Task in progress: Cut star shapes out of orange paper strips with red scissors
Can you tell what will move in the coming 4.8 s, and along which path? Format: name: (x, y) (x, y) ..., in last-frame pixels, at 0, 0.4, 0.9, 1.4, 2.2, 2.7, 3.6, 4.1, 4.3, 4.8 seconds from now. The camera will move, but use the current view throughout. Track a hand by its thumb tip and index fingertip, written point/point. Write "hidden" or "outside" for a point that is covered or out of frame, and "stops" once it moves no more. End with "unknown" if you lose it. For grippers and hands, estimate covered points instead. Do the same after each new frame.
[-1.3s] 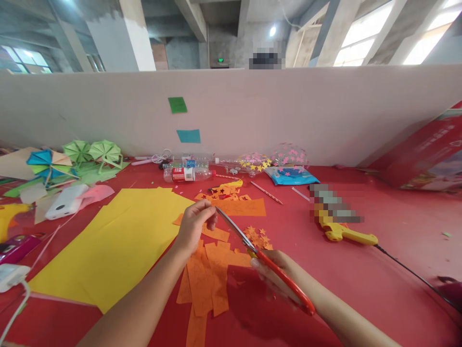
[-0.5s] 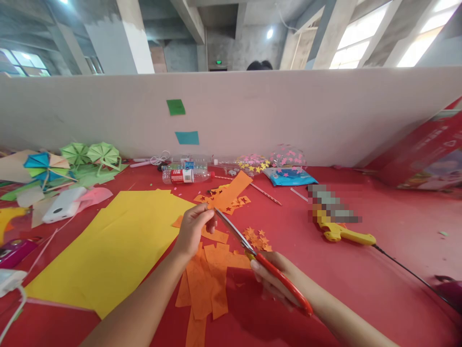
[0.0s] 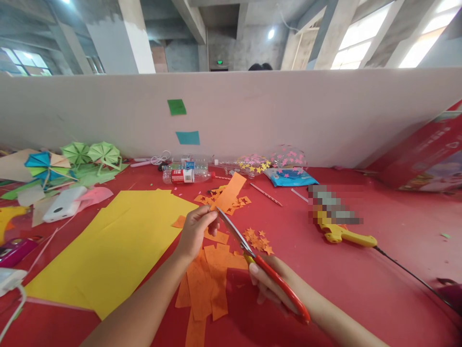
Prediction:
orange paper strip: (230, 193) (229, 194) (230, 193) (223, 200) (222, 203) (217, 209) stops
left hand: (216, 212)/(216, 227) (216, 213)/(217, 226) (218, 213)/(219, 227) (217, 213)/(218, 226) (213, 211)/(213, 223) (214, 215)/(214, 222) (215, 214)/(216, 222) (217, 211)/(219, 217) (219, 213)/(221, 216) (213, 213)/(212, 217)
right hand: (242, 263)/(256, 284) (242, 259)/(258, 287) (242, 257)/(258, 285) (240, 259)/(263, 285) (244, 263)/(258, 285) (249, 262)/(263, 286) (242, 257)/(265, 283) stops

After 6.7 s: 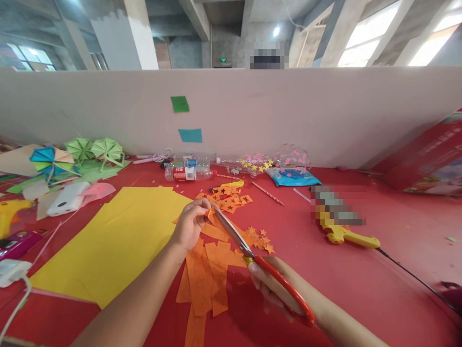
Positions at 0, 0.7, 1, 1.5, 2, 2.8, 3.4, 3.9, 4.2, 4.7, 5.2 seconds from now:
orange paper strip: (220, 221) (236, 200) (224, 204) (221, 204) (217, 206) (218, 212) (224, 223) (237, 227) (241, 225) (240, 216) (241, 220)
left hand: (207, 212)/(206, 215) (215, 208)/(220, 208) (217, 211)/(217, 205) (215, 205)/(216, 210) (214, 209)/(214, 212) (214, 209)/(214, 211) (214, 208)/(214, 211) (214, 209)/(217, 215) (217, 210)/(220, 218) stops
right hand: (243, 260)/(259, 285) (244, 256)/(264, 284) (244, 256)/(263, 283) (242, 260)/(262, 284) (243, 263)/(262, 283) (242, 260)/(265, 282) (242, 263)/(266, 283) (246, 260)/(262, 283) (250, 262)/(262, 286) (253, 261)/(265, 285) (250, 258)/(261, 289)

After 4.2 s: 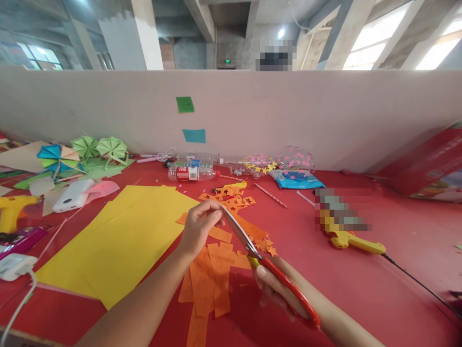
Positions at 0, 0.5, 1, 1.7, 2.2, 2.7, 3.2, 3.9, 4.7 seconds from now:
red-handled scissors: (264, 261) (266, 261) (264, 262) (268, 257) (282, 237) (308, 212) (313, 219) (298, 222) (273, 250)
orange paper strip: (245, 227) (244, 217) (245, 221) (245, 225) (254, 233) (276, 231) (259, 236) (251, 237) (212, 218)
left hand: (221, 211)/(223, 219) (221, 212)/(223, 222) (221, 212)/(223, 221) (221, 210)/(223, 216) (241, 219)/(239, 222) (250, 228)/(245, 234) (261, 232)/(258, 229) (263, 239)/(263, 257) (231, 218)/(233, 233)
right hand: (254, 264)/(265, 288) (257, 263)/(268, 288) (254, 260)/(264, 292) (250, 256)/(268, 276) (264, 243)/(274, 251) (287, 214)/(278, 213) (296, 227)/(307, 248) (277, 231)/(281, 241) (257, 259)/(280, 264)

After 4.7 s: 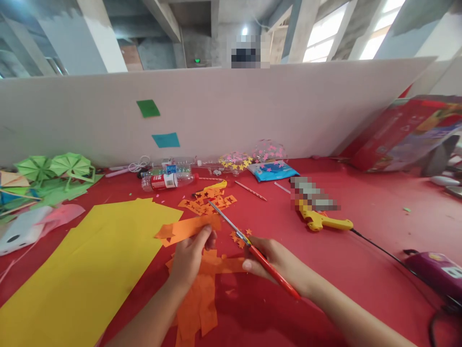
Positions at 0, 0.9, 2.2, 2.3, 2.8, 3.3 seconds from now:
red-handled scissors: (253, 250) (247, 269) stops
orange paper strip: (189, 228) (176, 228) (169, 231) stops
left hand: (209, 224)/(213, 240) (193, 223)/(198, 236) (194, 229)/(201, 246) (194, 229)/(201, 246) (192, 231)/(198, 248) (193, 231)/(197, 248)
right hand: (238, 263)/(261, 263) (230, 285)/(257, 284) (230, 278)/(257, 291) stops

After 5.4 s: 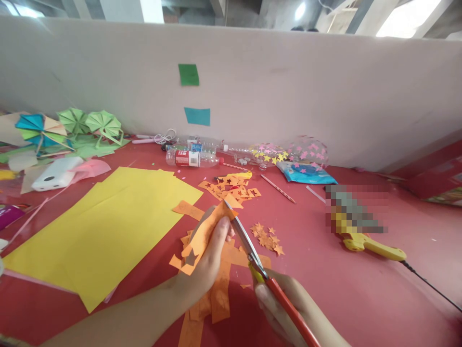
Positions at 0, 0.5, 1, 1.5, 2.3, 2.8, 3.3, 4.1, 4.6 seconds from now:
red-handled scissors: (267, 279) (271, 277) (273, 276) (273, 276) (273, 276) (273, 276) (274, 276) (277, 268) (274, 275)
orange paper strip: (204, 232) (191, 196) (195, 195) (198, 195) (198, 195) (199, 195) (199, 195) (204, 190) (208, 183)
left hand: (225, 220)/(231, 240) (212, 206)/(217, 224) (210, 207)/(210, 222) (214, 210)/(213, 223) (214, 209)/(214, 221) (213, 210)/(212, 222) (214, 210)/(215, 221) (224, 209)/(228, 222) (216, 207)/(220, 218)
right hand: (252, 278)/(268, 307) (255, 275)/(278, 299) (260, 288)/(282, 308) (259, 287)/(282, 305) (258, 283)/(282, 301) (257, 283)/(282, 301) (259, 275)/(279, 300) (263, 266)/(276, 296) (263, 288)/(283, 310)

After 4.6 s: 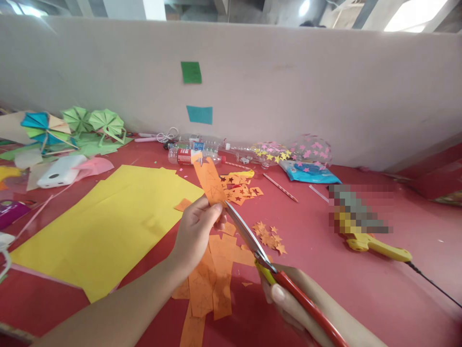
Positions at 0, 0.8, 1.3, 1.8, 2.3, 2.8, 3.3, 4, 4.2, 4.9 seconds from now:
orange paper strip: (210, 181) (211, 184) (211, 183) (211, 184) (211, 184) (212, 184) (213, 183) (210, 187) (202, 187) (200, 198)
left hand: (219, 205)/(223, 216) (220, 207)/(224, 215) (218, 207)/(222, 216) (218, 206)/(221, 216) (218, 206)/(221, 215) (217, 206)/(220, 216) (217, 206)/(219, 216) (216, 203)/(218, 218) (219, 205)/(221, 222) (227, 210)/(230, 229)
right hand: (266, 286)/(285, 309) (264, 277)/(283, 304) (266, 272)/(280, 298) (265, 280)/(280, 305) (268, 276)/(278, 304) (264, 275)/(276, 305) (265, 272)/(281, 300) (261, 271)/(281, 296) (265, 275)/(278, 302) (262, 285)/(260, 295)

